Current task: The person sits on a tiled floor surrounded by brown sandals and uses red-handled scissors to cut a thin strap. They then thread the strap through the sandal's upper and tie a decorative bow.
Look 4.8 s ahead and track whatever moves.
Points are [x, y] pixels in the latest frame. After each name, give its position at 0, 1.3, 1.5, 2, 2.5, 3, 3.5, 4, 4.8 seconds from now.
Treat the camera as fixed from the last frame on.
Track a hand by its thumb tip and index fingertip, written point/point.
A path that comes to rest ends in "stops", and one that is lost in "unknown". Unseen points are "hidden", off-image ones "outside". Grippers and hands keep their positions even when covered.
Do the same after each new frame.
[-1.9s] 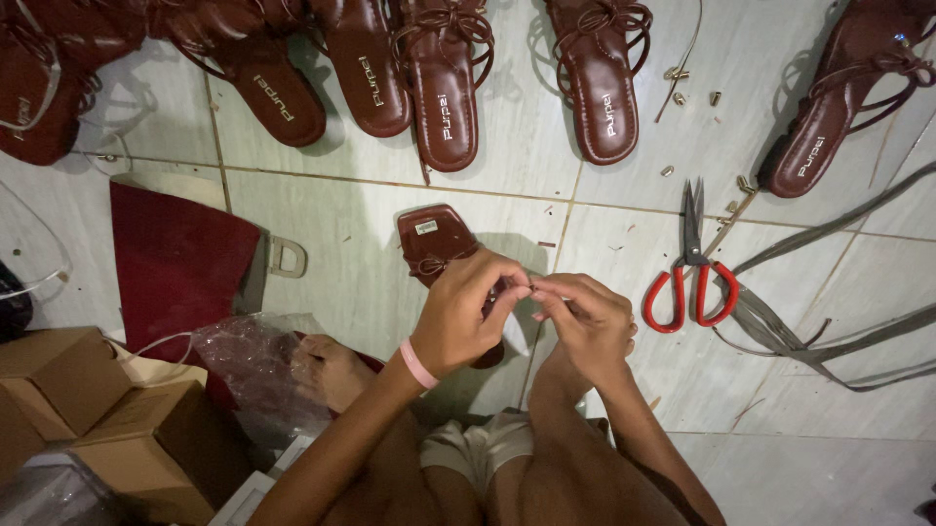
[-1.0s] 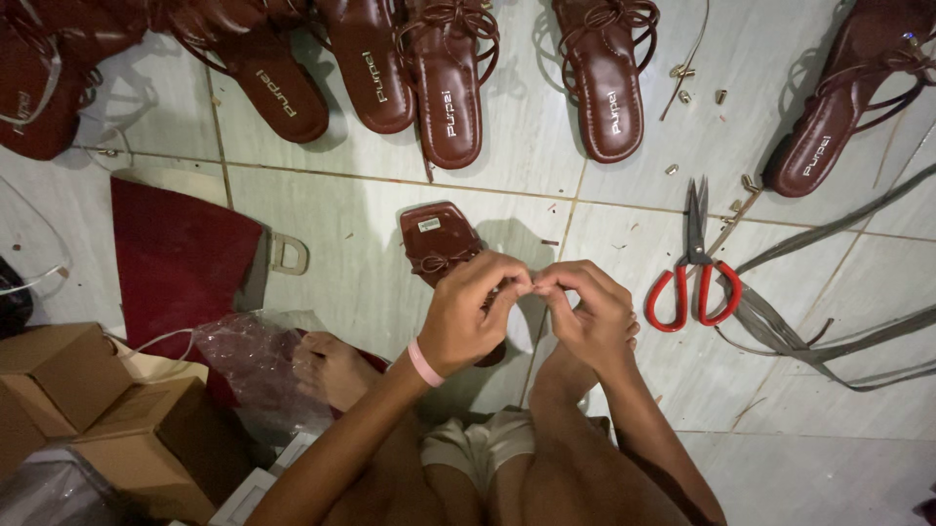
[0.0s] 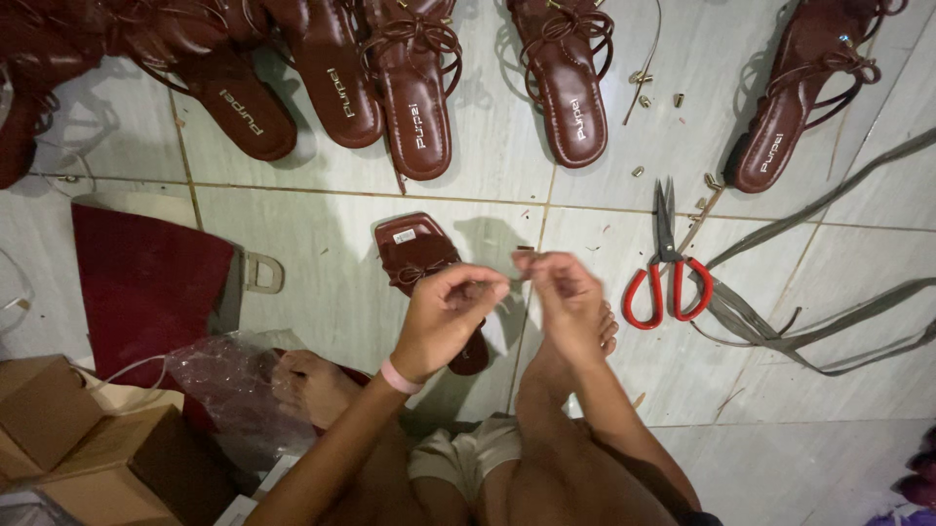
brown sandal with bow straps and white sticker: [424, 272] [433, 292] stops
left hand: [496, 291]/[502, 281] [387, 267]/[384, 257] [397, 270]/[394, 260] [426, 276]/[418, 262] [425, 296]/[415, 289] [441, 312]/[446, 297] [448, 310]/[448, 292] [450, 313]/[439, 285] [450, 318]/[450, 303]
right hand: [536, 267]/[533, 265] [624, 177]/[625, 177] [615, 174]/[617, 173] [529, 238]/[527, 227] [518, 258]/[520, 251] [501, 275]/[503, 250] [455, 299]/[456, 252] [454, 303]/[456, 253] [462, 315]/[461, 268]

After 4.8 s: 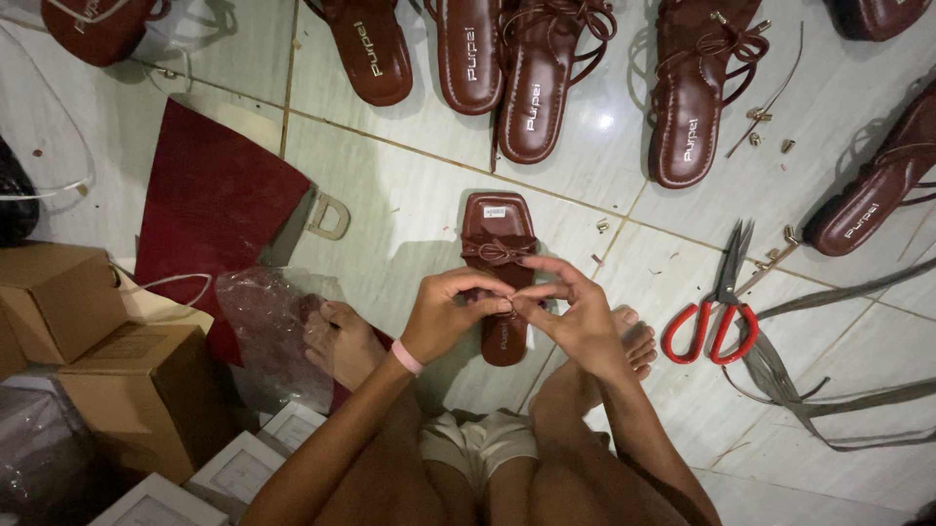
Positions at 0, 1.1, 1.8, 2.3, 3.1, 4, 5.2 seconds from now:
right hand: [517, 305]/[525, 259] [515, 314]/[516, 298] [520, 314]/[514, 306] [517, 311]/[511, 302] [516, 312]/[509, 303] stops

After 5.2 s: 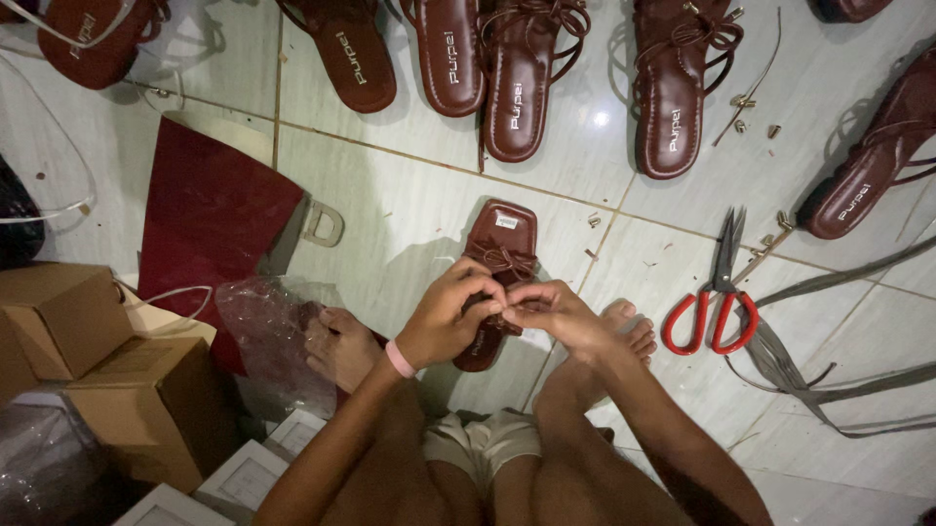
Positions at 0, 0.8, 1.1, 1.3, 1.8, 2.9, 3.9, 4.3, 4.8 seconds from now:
brown sandal with bow straps and white sticker: [497, 272] [504, 276] [533, 279] [535, 282] [534, 282] [516, 260] stops
small gold metal cord end cap: [594, 219] [594, 219] hidden hidden hidden hidden hidden hidden [499, 282]
left hand: [497, 305]/[499, 301] [498, 278]/[499, 271] [524, 232]/[525, 227] [576, 216]/[589, 206] [598, 220]/[588, 221] [455, 250]/[460, 242] [398, 314]/[401, 302] [450, 268]/[456, 268] [492, 292]/[499, 274]
right hand: [507, 316]/[500, 308] [517, 318]/[521, 306] [531, 322]/[535, 312] [535, 320]/[540, 310] [526, 324]/[530, 314] [510, 302]/[516, 295] [511, 289]/[514, 277] stops

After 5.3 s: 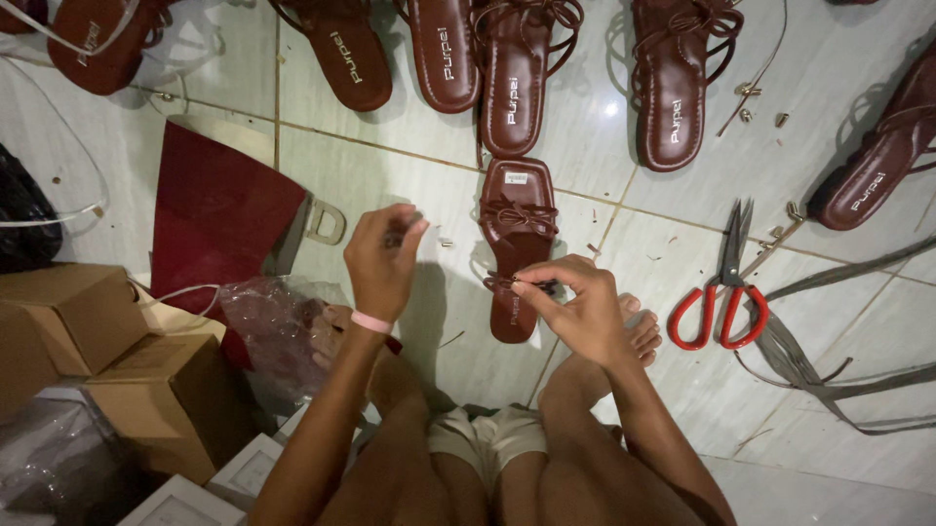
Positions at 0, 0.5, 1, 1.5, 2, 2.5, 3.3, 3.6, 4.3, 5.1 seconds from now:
small gold metal cord end cap: [445, 243] [464, 251] [483, 260] [503, 269] [508, 275] hidden hidden hidden hidden hidden
left hand: [429, 227]/[417, 212] [450, 271]/[466, 251] [463, 255]/[471, 244] [494, 268]/[501, 255] [500, 276]/[503, 267] [497, 277]/[503, 272] [504, 279]/[508, 275] [506, 282]/[508, 274] [504, 286]/[508, 280] [506, 279]/[508, 272]

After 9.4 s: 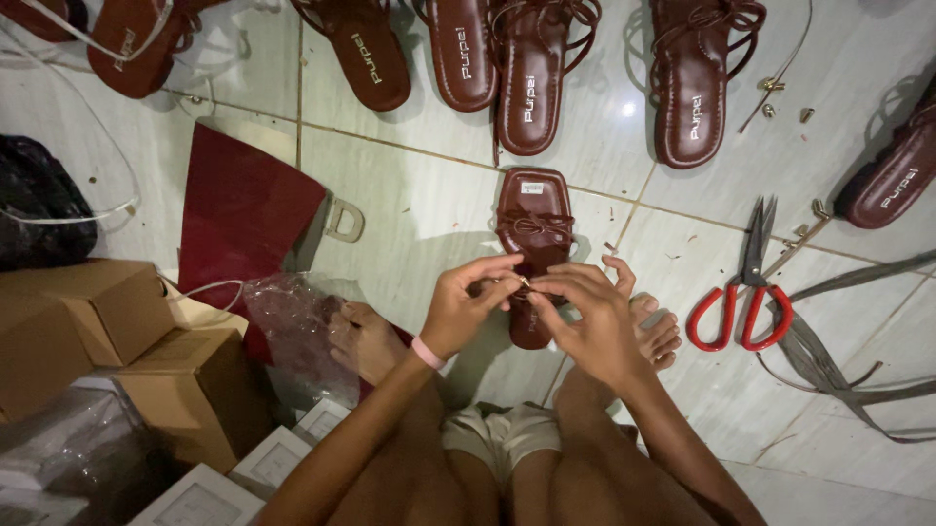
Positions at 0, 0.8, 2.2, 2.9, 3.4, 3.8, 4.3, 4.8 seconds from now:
left hand: [516, 283]/[523, 264] [523, 293]/[527, 284] [518, 292]/[524, 286] [524, 284]/[528, 279] [520, 281]/[531, 263] stops
right hand: [535, 300]/[538, 285] [539, 302]/[537, 292] [534, 303]/[536, 294] [538, 304]/[541, 286] [542, 305]/[546, 277] [557, 311]/[561, 279] [544, 301]/[549, 279] [544, 301]/[549, 279]

